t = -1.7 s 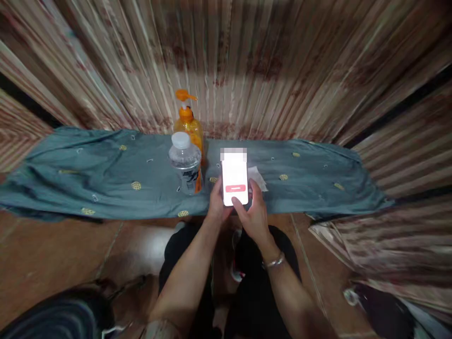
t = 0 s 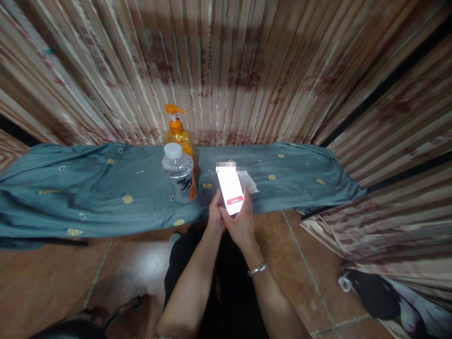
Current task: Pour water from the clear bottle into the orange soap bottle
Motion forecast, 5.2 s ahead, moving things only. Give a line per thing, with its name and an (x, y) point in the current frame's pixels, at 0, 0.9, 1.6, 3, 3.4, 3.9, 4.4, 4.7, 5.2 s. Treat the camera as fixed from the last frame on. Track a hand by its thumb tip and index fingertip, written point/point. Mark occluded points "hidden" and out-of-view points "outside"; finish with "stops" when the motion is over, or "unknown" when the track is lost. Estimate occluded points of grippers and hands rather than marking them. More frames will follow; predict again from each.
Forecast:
smartphone: (230, 187) (249, 196) (306, 177) (318, 168) (311, 168) stops
white bottle cap: (173, 151) (173, 151) (173, 151) (173, 151) (173, 151) (173, 151) (177, 152) (174, 152) (164, 148)
left hand: (221, 186)/(230, 187) (241, 193)/(246, 194) (234, 197)/(237, 195) (207, 200)/(213, 198) (202, 202)/(203, 200) (189, 189)/(155, 176) (199, 183)/(165, 165) (198, 182)/(163, 160) (196, 179)/(171, 160)
right hand: (221, 207)/(243, 187) (240, 211)/(259, 198) (297, 185)/(314, 182) (312, 175)/(328, 171) (268, 187)/(273, 177) (223, 188)/(225, 180) (220, 189)/(222, 186) (202, 164)/(206, 159) (160, 154)/(184, 153)

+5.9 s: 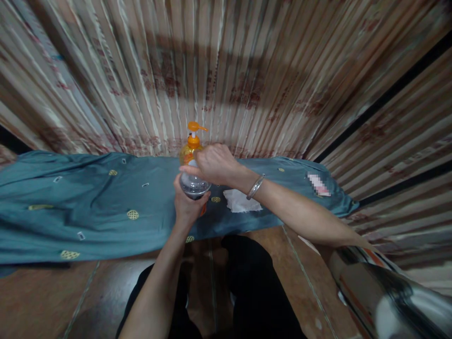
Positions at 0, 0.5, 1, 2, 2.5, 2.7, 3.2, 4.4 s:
right hand: (179, 167)/(197, 164) (184, 169)/(200, 166) (184, 170)/(201, 166) (188, 173)/(199, 166) (189, 174)/(194, 163) (185, 170)/(195, 162) (189, 172)/(194, 165) (190, 172)/(193, 162)

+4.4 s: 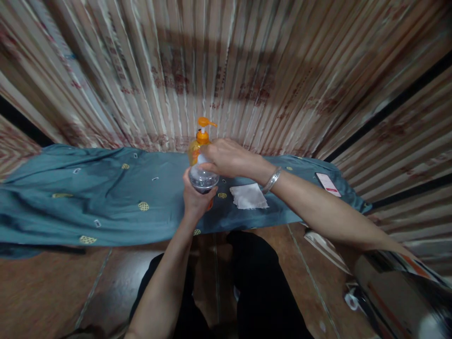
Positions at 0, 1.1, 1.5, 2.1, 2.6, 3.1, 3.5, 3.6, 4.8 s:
white bottle cap: (202, 159) (202, 159) (202, 158) (206, 153) (229, 212) (193, 228) hidden hidden hidden
left hand: (215, 187)/(192, 168) (216, 187)/(193, 168) (216, 187)/(193, 168) (216, 188)/(192, 168) (208, 188)/(177, 169) (167, 183)/(154, 174) (168, 185)/(156, 174) (171, 185)/(159, 174) (171, 181)/(160, 172)
right hand: (199, 166)/(202, 156) (197, 166)/(204, 157) (196, 167)/(203, 158) (205, 163)/(202, 155) (222, 217)/(223, 210) (185, 238)/(186, 225) (173, 217)/(169, 208) (175, 223)/(173, 213) (172, 216)/(166, 204)

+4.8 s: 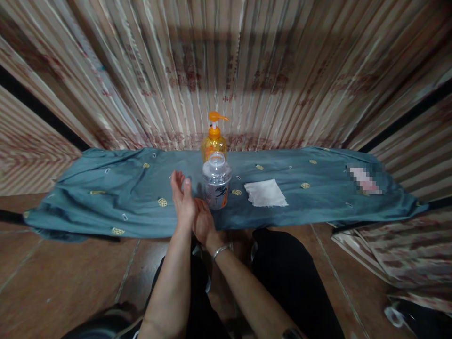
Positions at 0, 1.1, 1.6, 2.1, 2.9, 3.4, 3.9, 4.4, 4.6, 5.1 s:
orange soap bottle: (214, 148) (211, 150) (216, 153) (231, 153) (243, 166) (242, 165) (244, 165) (245, 165) (244, 164) (245, 167)
orange pump dispenser top: (214, 124) (211, 128) (219, 127) (239, 121) (256, 139) (254, 139) (258, 140) (259, 138) (257, 137) (260, 139)
left hand: (186, 178)/(176, 169) (197, 166)/(195, 161) (194, 164)/(195, 161) (202, 187)/(205, 192) (261, 183)/(229, 161) (252, 177)/(224, 159) (253, 178)/(226, 157) stops
right hand: (188, 211)/(183, 200) (208, 144)/(211, 137) (212, 140)/(215, 138) (227, 134)/(233, 133) (241, 151)/(246, 153) (238, 152)/(246, 157) (239, 154)/(247, 150) (242, 149)/(252, 149) (244, 150)/(249, 146) (248, 150)/(252, 149)

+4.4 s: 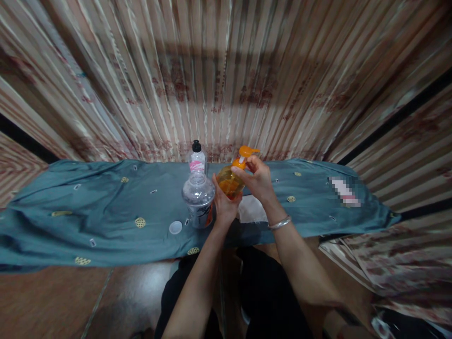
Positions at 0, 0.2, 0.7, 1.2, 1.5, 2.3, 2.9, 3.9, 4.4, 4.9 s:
orange pump dispenser top: (243, 157) (241, 157) (244, 159) (244, 160) (242, 159) (247, 161) (246, 160) (245, 159) (253, 157) (338, 162)
right hand: (227, 167)/(238, 165) (228, 169)/(234, 163) (233, 168)/(238, 166) (228, 171)/(237, 164) (232, 170)/(236, 167) (233, 172)/(242, 166) (234, 174)/(236, 166) (235, 173)/(238, 165) (239, 170)/(245, 165) (323, 167)/(332, 155)

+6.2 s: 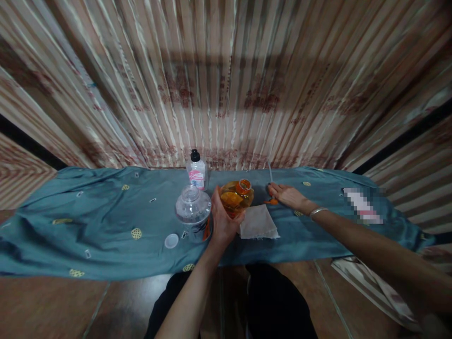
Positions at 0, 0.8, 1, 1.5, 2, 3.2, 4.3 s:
orange soap bottle: (236, 197) (238, 198) (241, 198) (262, 204) (263, 208) (268, 206) (268, 206)
left hand: (241, 211)/(218, 185) (237, 212)/(216, 185) (241, 216)/(217, 187) (251, 245)/(234, 212) (245, 249)/(240, 225) (209, 222)/(187, 208) (192, 226)/(205, 211)
right hand: (277, 192)/(268, 192) (224, 210)/(232, 191) (230, 207)/(237, 195) (252, 205)/(259, 197) (254, 213)/(263, 200) (268, 244)/(279, 252) unknown

